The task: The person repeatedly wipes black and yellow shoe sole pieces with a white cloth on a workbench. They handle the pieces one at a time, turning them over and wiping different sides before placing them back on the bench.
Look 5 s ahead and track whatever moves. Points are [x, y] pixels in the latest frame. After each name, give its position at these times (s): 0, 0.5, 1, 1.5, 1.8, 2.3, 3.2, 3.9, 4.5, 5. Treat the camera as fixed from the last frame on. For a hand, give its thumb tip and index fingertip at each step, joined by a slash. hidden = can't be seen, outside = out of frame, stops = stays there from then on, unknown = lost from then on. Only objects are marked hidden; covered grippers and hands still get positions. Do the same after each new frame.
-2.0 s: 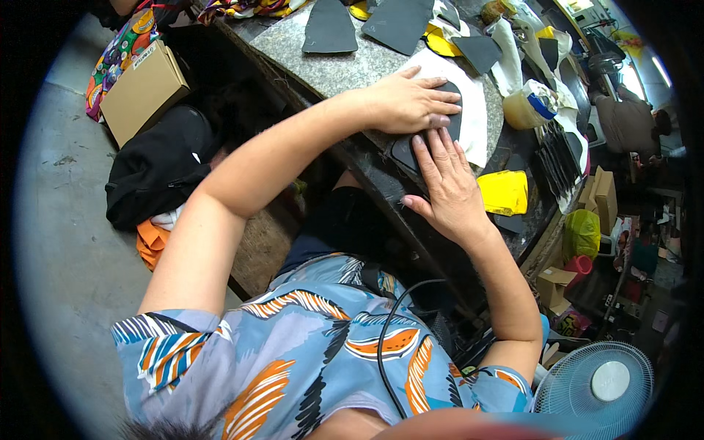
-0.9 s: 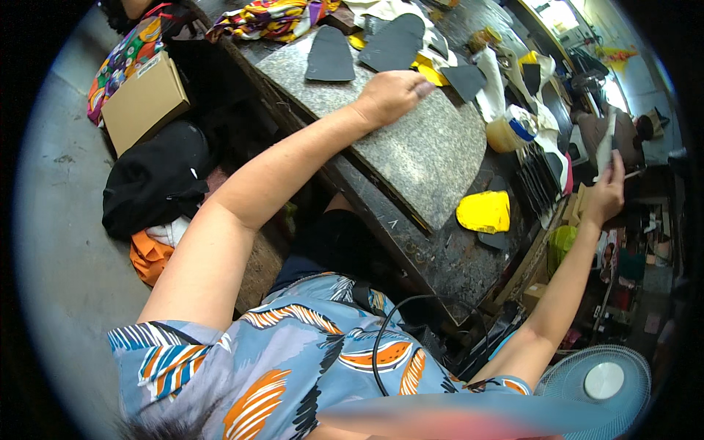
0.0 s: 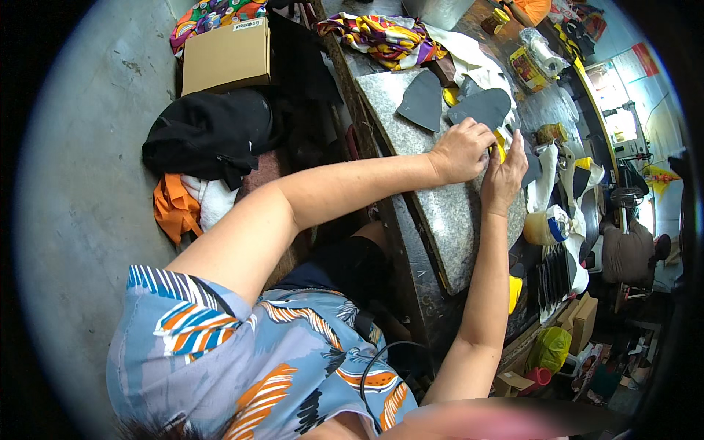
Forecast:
white cloth with dark strip: [468, 55] [472, 59] [507, 112] [505, 113] [487, 142] [480, 163] [498, 223] [478, 227] [475, 217] [475, 217]
black toe piece with yellow back: [482, 108] [482, 108] [482, 108] [482, 108] [482, 108] [482, 108] [482, 108] [482, 108] [500, 124] [501, 127]
bunch of white cloths with dark strips: hidden hidden hidden hidden [490, 87] [492, 94] [506, 103] stops
left hand: [481, 159]/[490, 141] [465, 71]/[466, 61] [494, 140]/[513, 135] [492, 128]/[508, 123] [462, 164]/[493, 170] [434, 158]/[460, 156] [496, 181]/[518, 166] [462, 190]/[484, 172] [485, 152]/[493, 113] [484, 111]/[485, 94]
right hand: [494, 145]/[517, 131] [493, 145]/[504, 133] [505, 152]/[510, 149] [466, 135]/[477, 121] [462, 133]/[476, 111] [541, 129]/[528, 118] [538, 178]/[494, 155] [493, 240]/[522, 208] [481, 226]/[498, 197] [510, 204]/[517, 188]

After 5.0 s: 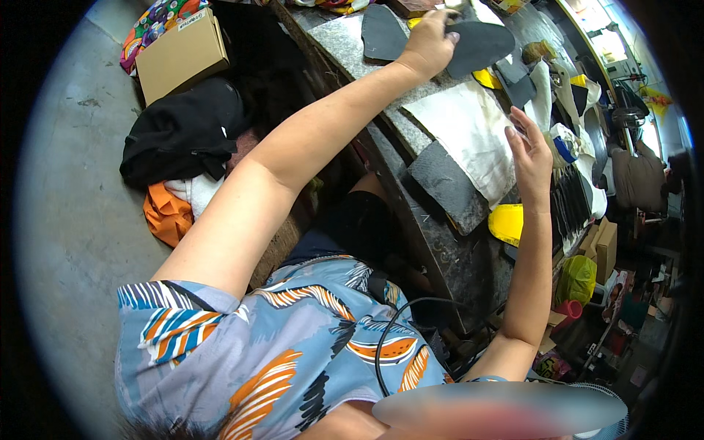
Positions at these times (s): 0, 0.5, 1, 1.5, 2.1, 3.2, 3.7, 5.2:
white cloth with dark strip: [464, 137] [464, 137] [464, 137] [478, 112] [465, 115] [471, 108] [479, 101] [589, 177]
black toe piece with yellow back: [479, 46] [477, 19] [500, 88] [484, 161] [471, 153] [477, 156] [477, 153] [574, 186]
left hand: [457, 34]/[453, 16] [451, 23]/[459, 25] [477, 85]/[478, 56] [460, 132]/[468, 118] [436, 135]/[467, 117] [451, 144]/[467, 104] [441, 166]/[473, 102] [454, 132]/[456, 98]
right hand: [508, 127]/[512, 109] [466, 64]/[469, 43] [537, 70]/[524, 58] [504, 146]/[506, 134] [494, 136]/[497, 124] [493, 141]/[497, 128] [483, 154]/[511, 128] [583, 186]/[585, 182]

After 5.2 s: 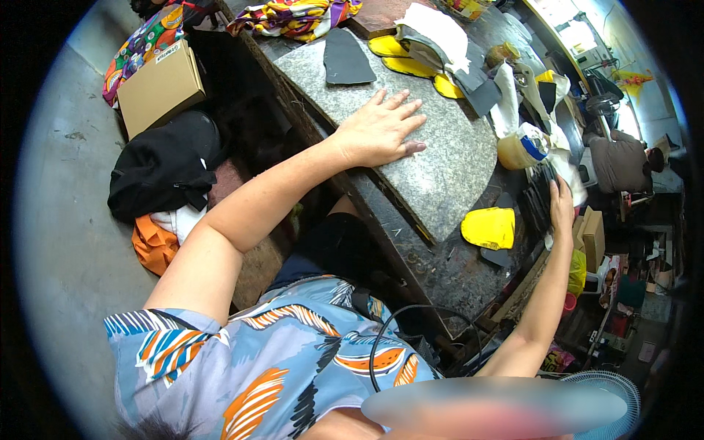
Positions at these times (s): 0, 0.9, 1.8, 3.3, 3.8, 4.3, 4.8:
white cloth with dark strip: hidden hidden hidden [465, 66] [460, 66] [445, 64] [477, 120]
yellow sole piece: [410, 66] [420, 92] [427, 161] stops
bunch of white cloths with dark strips: [435, 38] [435, 38] [435, 38] [449, 51] [439, 43] [444, 49] [451, 57]
left hand: [421, 146]/[422, 112] [406, 110]/[409, 75] [437, 113]/[431, 95] [438, 48]/[440, 43] [457, 77]/[445, 70] outside [445, 145]/[461, 140]
right hand: [559, 180]/[561, 176] [413, 121]/[420, 106] [446, 191]/[455, 171] [437, 114]/[451, 88] [456, 106]/[491, 84] [448, 104]/[467, 90] [441, 79]/[470, 55]

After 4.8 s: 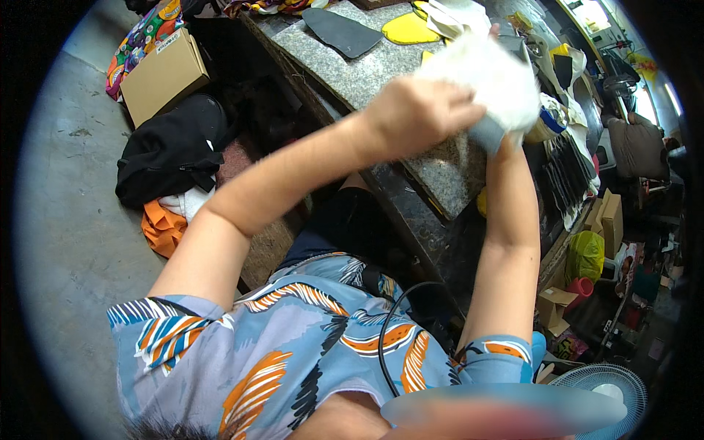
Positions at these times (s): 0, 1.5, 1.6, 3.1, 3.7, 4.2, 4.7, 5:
white cloth with dark strip: [489, 86] [470, 158] [470, 158] [467, 143] [467, 143] [454, 105] [435, 88] [441, 92]
black toe piece with yellow back: hidden [460, 66] [460, 66] [483, 65] [545, 121] [475, 159] [456, 125] [461, 132]
left hand: [455, 113]/[472, 107] [435, 138]/[449, 123] [435, 138]/[449, 123] [459, 57]/[453, 20] [465, 102]/[480, 91] [420, 144]/[430, 107] [407, 154]/[426, 102] [401, 158]/[425, 105]
right hand: [451, 47]/[480, 23] [467, 85]/[472, 52] [465, 88]/[469, 51] [509, 81]/[508, 65] [581, 119]/[584, 110] [504, 130]/[503, 124] [484, 94]/[480, 79] [485, 105]/[484, 89]

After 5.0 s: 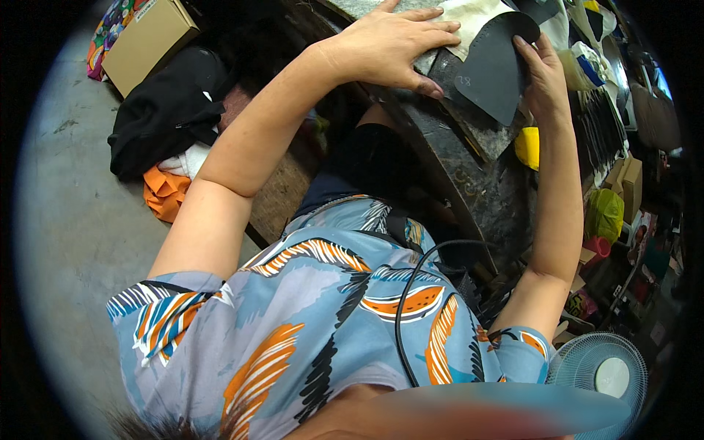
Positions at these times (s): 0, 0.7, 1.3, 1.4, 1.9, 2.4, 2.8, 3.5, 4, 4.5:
white cloth with dark strip: [471, 22] [461, 6] [461, 6] [461, 6] [461, 6] [461, 6] [480, 32] [480, 47] [482, 43] [478, 39]
black toe piece with yellow back: [497, 66] [533, 62] [523, 67] [523, 67] [523, 67] [523, 67] [523, 67] [523, 67] [523, 61] [530, 86]
left hand: [427, 90]/[453, 34] [504, 60]/[490, 15] [599, 59]/[577, 31] [597, 56]/[574, 29] [598, 63]/[576, 32] [518, 27]/[522, 11] [449, 64]/[457, 42] [450, 66]/[458, 41] [453, 66]/[471, 37] [444, 74]/[465, 36]
right hand: [517, 41]/[515, 25] [551, 107]/[539, 81] [561, 74]/[590, 67] [558, 72]/[578, 64] [553, 71]/[566, 66] [559, 95]/[563, 86] [448, 135]/[446, 94] [482, 146]/[494, 119] [538, 106]/[532, 63] [546, 118]/[540, 88]

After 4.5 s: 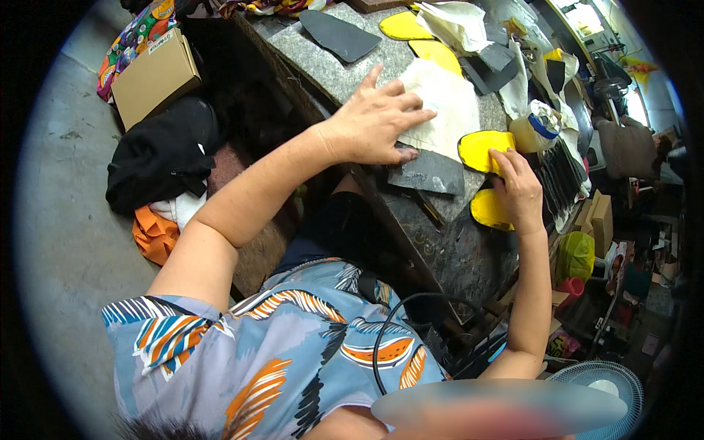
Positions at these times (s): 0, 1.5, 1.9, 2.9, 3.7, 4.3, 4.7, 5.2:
white cloth with dark strip: [442, 112] [425, 85] [430, 83] [426, 87] [434, 82] [441, 82] [465, 108] [457, 121]
black toe piece with yellow back: [486, 151] [445, 122] [445, 126] [440, 127] [442, 131] [435, 133] [442, 125] [428, 141]
left hand: [410, 147]/[430, 111] [400, 119]/[412, 102] [393, 128]/[415, 98] [392, 126]/[412, 99] [409, 146]/[422, 83] [409, 149]/[426, 87] [403, 150]/[424, 107] [427, 146]/[446, 127]
right hand: [504, 177]/[497, 151] [468, 114]/[470, 100] [465, 120]/[468, 108] [461, 122]/[464, 108] [469, 118]/[474, 124] [461, 123]/[471, 129] [402, 195]/[419, 137] [404, 215]/[408, 169]

